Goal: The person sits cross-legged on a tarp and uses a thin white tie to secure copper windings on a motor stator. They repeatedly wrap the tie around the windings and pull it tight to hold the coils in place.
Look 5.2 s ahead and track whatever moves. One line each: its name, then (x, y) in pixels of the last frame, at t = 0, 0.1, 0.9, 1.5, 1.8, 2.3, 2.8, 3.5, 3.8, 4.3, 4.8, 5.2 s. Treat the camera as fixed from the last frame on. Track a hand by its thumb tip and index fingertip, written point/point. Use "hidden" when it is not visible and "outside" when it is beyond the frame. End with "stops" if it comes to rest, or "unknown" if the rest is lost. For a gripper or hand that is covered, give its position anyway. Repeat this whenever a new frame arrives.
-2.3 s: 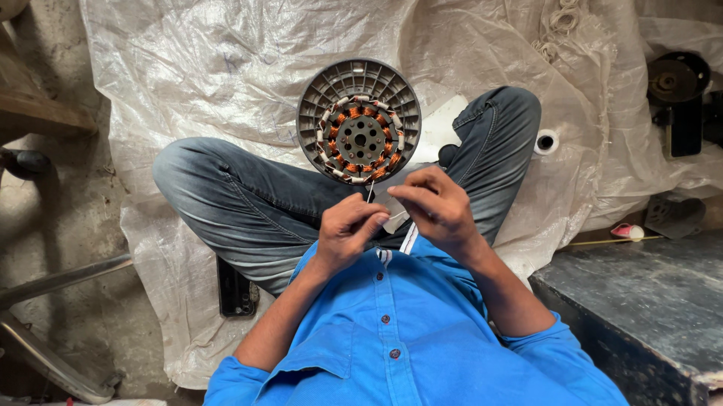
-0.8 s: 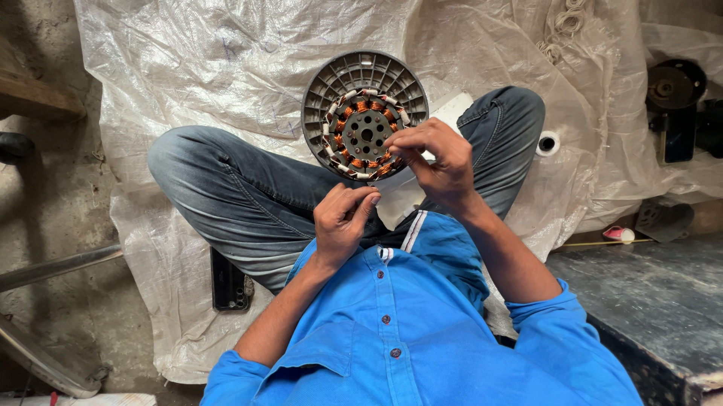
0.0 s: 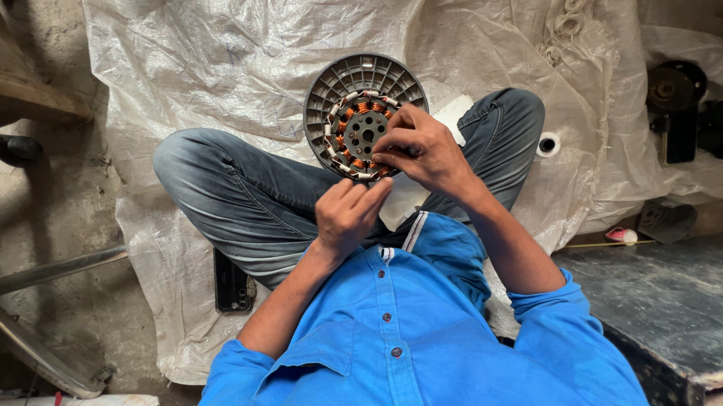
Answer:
thin white tie string: (372, 171) (373, 171) (381, 204) (384, 184) (367, 187) (384, 162) (376, 164) (361, 149) (363, 147) (400, 193) (379, 219) (384, 224)
left hand: (387, 191)/(387, 180) (384, 188)/(392, 176) (395, 209)/(398, 198) (375, 204)/(383, 206) (357, 190)/(373, 200) (337, 154)/(334, 133) (368, 186)/(367, 171) (372, 186)/(374, 177) (373, 182)/(374, 171) (376, 183)/(375, 169) (374, 227)/(372, 214) (379, 233)/(377, 219)
right hand: (376, 161)/(376, 148) (376, 163)/(377, 151) (380, 257)/(364, 248) (443, 214)/(432, 204) (384, 201)/(384, 184) (385, 188)/(386, 181) (378, 194)/(380, 185) (362, 167)/(363, 157) (364, 164)/(365, 154) (406, 243)/(407, 239) (415, 301)/(396, 258) (387, 237)/(399, 218)

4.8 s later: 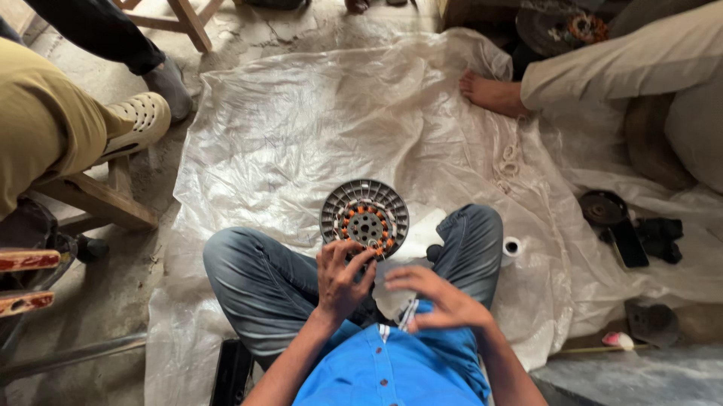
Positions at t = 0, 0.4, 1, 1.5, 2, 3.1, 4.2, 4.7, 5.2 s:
thin white tie string: (378, 257) (382, 264) (383, 258) (378, 251) (377, 251) (372, 261) (402, 279) (432, 259) (420, 257)
left hand: (374, 265)/(372, 252) (378, 269)/(376, 256) (372, 243)/(371, 232) (367, 239)/(368, 228) (368, 239)/(369, 230) (373, 235)/(371, 226) (397, 281)/(398, 270) (411, 285)/(408, 277) (403, 274)/(402, 258)
right hand: (411, 329)/(394, 290) (386, 278)/(396, 261) (386, 283)/(382, 273) (390, 282)/(389, 290) (369, 297)/(375, 302) (362, 299)/(367, 297) (418, 296)/(420, 293) (479, 233)/(474, 225) (507, 196)/(508, 184)

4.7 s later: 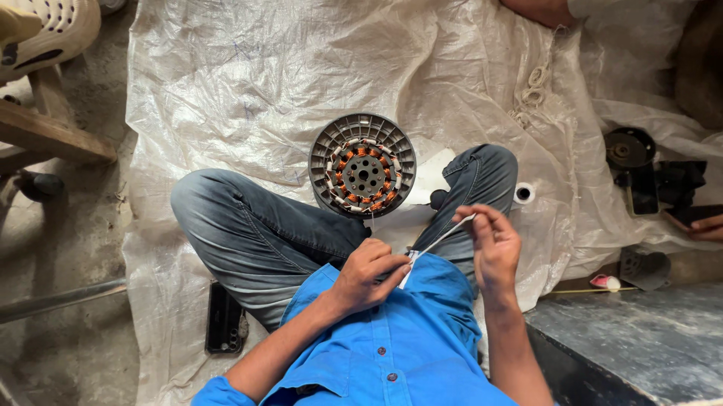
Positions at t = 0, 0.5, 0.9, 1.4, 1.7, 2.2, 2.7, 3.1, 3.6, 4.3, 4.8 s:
thin white tie string: (429, 244) (418, 242) (388, 230) (385, 226) (378, 210) (377, 214) (367, 204) (360, 220) (373, 231) (359, 220) (354, 210)
left hand: (407, 270)/(405, 262) (400, 259)/(399, 242) (390, 248)/(393, 234) (377, 232)/(381, 231) (369, 230)/(372, 225) (371, 232)/(373, 229) (371, 220)/(371, 212) (369, 226)/(368, 212) (379, 252)/(385, 250) (338, 202)/(355, 212) (328, 179)/(339, 174)
right hand: (478, 218)/(473, 210) (511, 180)/(513, 168) (398, 235)/(401, 226) (394, 227)/(399, 219) (391, 197)/(394, 191) (384, 191)/(386, 185) (368, 194)/(370, 185) (366, 235)/(360, 207) (388, 241)/(381, 227) (372, 228)/(371, 218) (367, 227)/(370, 220)

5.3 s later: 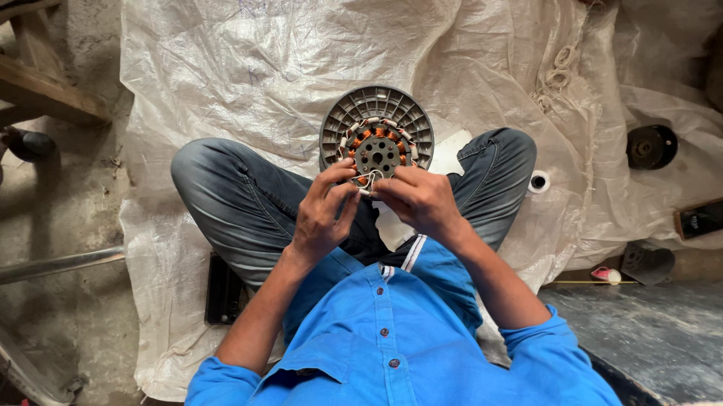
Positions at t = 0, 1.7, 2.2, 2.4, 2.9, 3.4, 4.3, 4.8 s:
thin white tie string: (369, 180) (403, 230) (407, 210) (407, 206) (405, 222) stops
right hand: (375, 195)/(381, 186) (424, 258)/(427, 253) (429, 249)/(427, 251) (429, 249)/(425, 251) (430, 274)/(423, 279) (430, 289)/(423, 292) (438, 261)/(433, 275) (451, 268)/(443, 286)

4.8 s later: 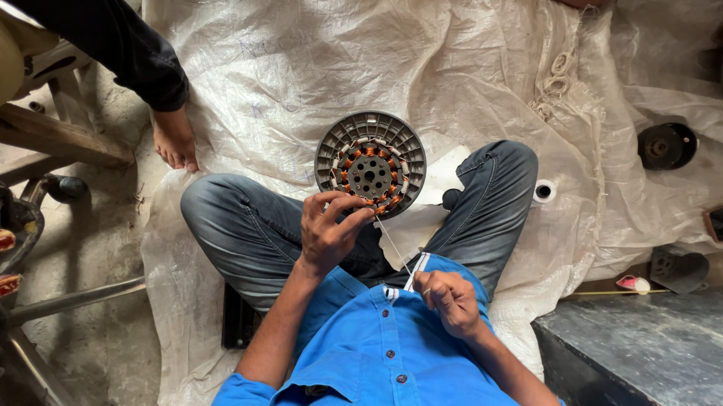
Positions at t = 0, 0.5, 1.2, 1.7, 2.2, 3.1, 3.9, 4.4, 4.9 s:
thin white tie string: (395, 246) (400, 253) (396, 253) (379, 233) (385, 245) (383, 213) (374, 206) (376, 212) (374, 229)
left hand: (371, 218)/(370, 211) (379, 226)/(384, 214) (412, 265)/(406, 246) (406, 265)/(405, 255) (387, 252)/(391, 251) (388, 246)/(393, 247) (378, 226)/(375, 214) (384, 220)/(381, 212) (385, 244)/(391, 246)
right hand: (439, 286)/(435, 303) (449, 296)/(435, 308) (422, 230)/(427, 225) (394, 236)/(391, 215) (398, 256)/(398, 245) (394, 193)/(398, 192) (381, 197)/(382, 188) (385, 223)/(378, 200) (400, 233)/(390, 223)

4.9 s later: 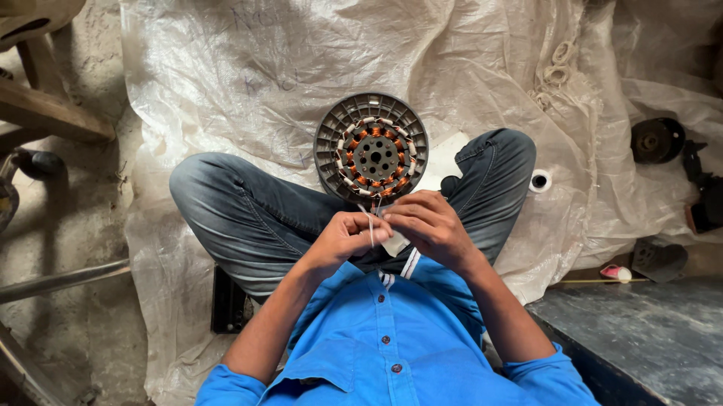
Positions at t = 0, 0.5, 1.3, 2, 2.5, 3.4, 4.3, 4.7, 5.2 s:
thin white tie string: (372, 220) (372, 202) (368, 197) (353, 178) (388, 197) (378, 194) (372, 209) stops
left hand: (382, 236)/(388, 238) (368, 220)/(381, 212) (355, 188)/(348, 177) (367, 209)/(368, 195) (369, 208)/(367, 190) (368, 202)/(369, 190) (364, 206)/(367, 197) stops
right hand: (399, 224)/(389, 215) (390, 218)/(389, 206) (378, 202)/(382, 196) (364, 179)/(367, 171) (401, 204)/(400, 202) (413, 235)/(427, 215) (401, 240)/(394, 254) (403, 231)/(398, 251) (404, 235)/(400, 256)

